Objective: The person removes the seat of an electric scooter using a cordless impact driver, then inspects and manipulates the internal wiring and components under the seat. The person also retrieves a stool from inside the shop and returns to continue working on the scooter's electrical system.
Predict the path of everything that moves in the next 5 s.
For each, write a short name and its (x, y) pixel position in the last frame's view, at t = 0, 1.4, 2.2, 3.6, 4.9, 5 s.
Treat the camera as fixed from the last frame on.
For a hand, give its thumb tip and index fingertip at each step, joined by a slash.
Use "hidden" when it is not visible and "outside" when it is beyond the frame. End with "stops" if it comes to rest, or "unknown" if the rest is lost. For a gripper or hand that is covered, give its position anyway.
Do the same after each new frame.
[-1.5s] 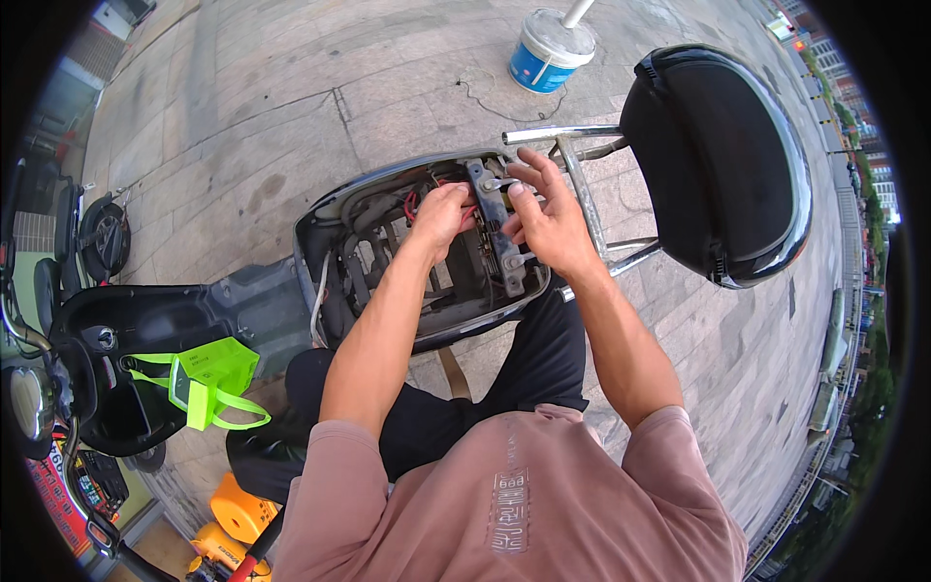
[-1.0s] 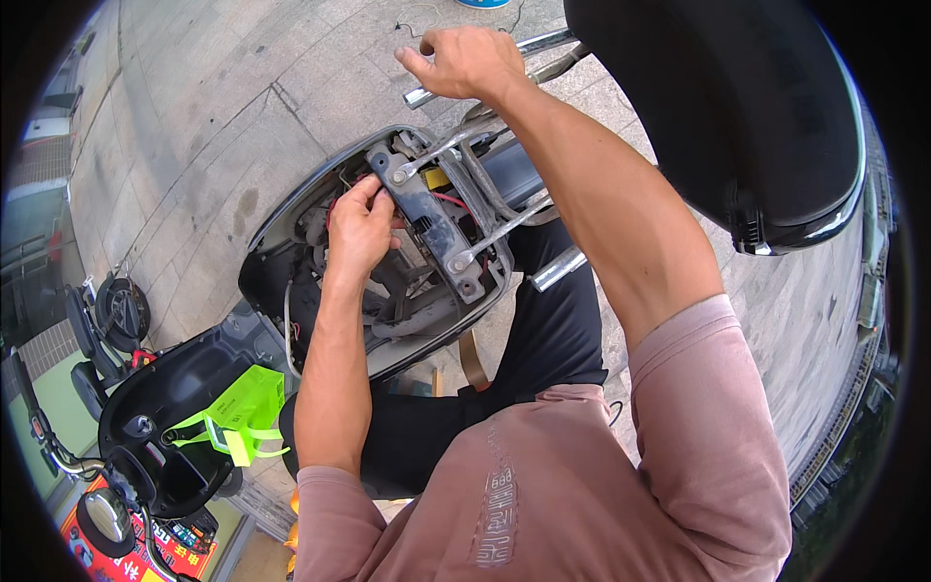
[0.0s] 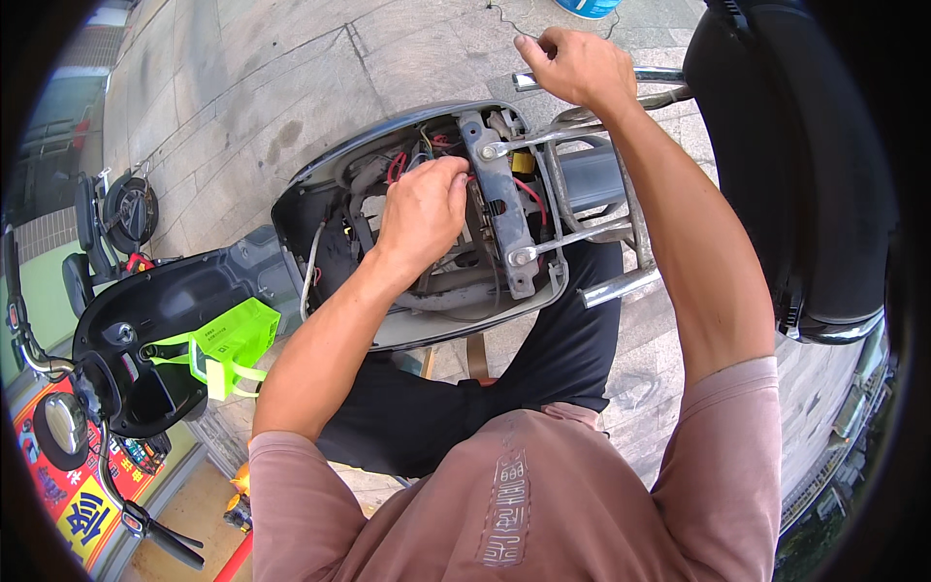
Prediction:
red electrical wire: (527, 191) (493, 186) (461, 195) (469, 183) hidden hidden
left hand: (463, 181)/(466, 166) (469, 227)/(484, 208) (454, 131)/(482, 139) (467, 115)/(471, 123) (470, 90)/(500, 125) (472, 87)/(501, 127)
right hand: (521, 43)/(548, 48) (582, 30)/(592, 46) (532, 46)/(556, 53) (541, 153)/(531, 135) (543, 183)/(537, 147) (543, 184)/(536, 145)

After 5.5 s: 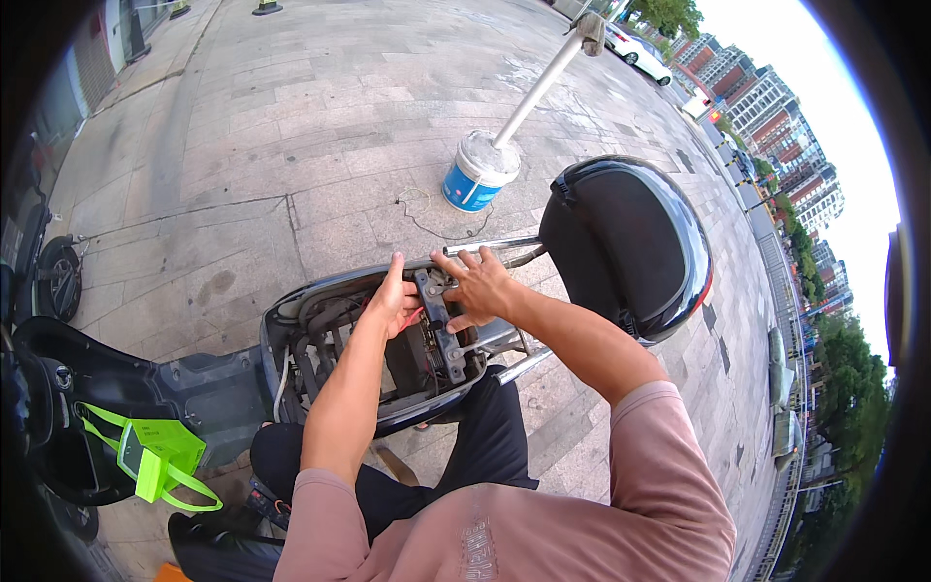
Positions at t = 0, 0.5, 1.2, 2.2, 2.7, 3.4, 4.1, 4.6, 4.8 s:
red electrical wire: (419, 311) (408, 319) (405, 314) (404, 310) stops
right hand: (452, 330)/(448, 299) (452, 331)/(444, 298) (442, 325)/(436, 305) (434, 318)/(438, 296) (436, 323)/(437, 297) stops

